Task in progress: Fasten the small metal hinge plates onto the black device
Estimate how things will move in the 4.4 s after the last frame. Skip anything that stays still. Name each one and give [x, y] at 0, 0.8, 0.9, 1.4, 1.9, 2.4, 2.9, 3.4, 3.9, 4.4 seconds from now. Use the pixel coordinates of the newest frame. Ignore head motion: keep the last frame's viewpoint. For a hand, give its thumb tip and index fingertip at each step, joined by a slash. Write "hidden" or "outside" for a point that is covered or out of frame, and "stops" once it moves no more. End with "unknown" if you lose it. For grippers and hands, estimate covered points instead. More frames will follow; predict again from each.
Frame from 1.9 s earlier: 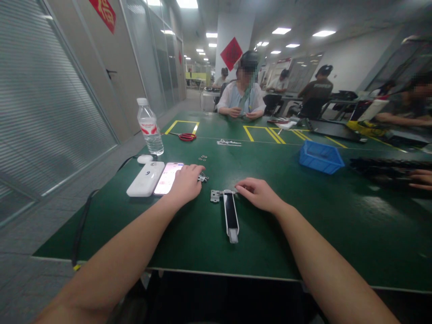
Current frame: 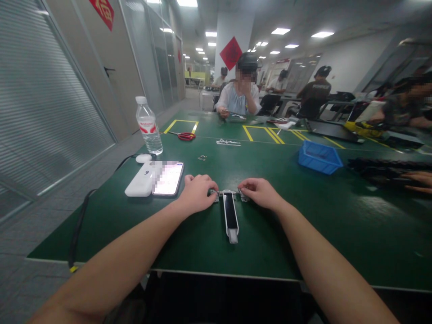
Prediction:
left hand: [216, 193]/[217, 194] [216, 193]/[217, 195] [217, 193]/[217, 195] [217, 193]/[217, 194] [218, 193]/[218, 193] [218, 193]/[218, 193] [218, 192]/[217, 193] [217, 193]/[217, 193] [196, 179]/[207, 170] [202, 185]/[211, 172]

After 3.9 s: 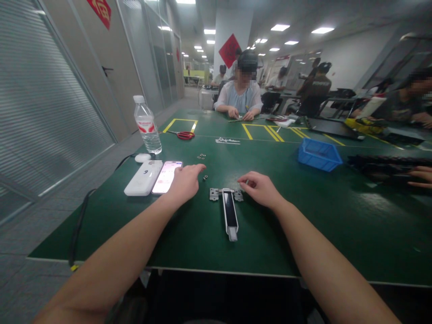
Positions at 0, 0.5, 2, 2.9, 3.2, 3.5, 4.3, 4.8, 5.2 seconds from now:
left hand: [195, 177]/[206, 169] [201, 183]/[210, 170] [207, 186]/[217, 180] [207, 187]/[216, 183] [208, 188]/[215, 186] [212, 192]/[216, 191] stops
right hand: [241, 184]/[238, 184] [241, 185]/[237, 186] [239, 188]/[235, 189] [239, 190]/[235, 191] [240, 191]/[237, 193] stops

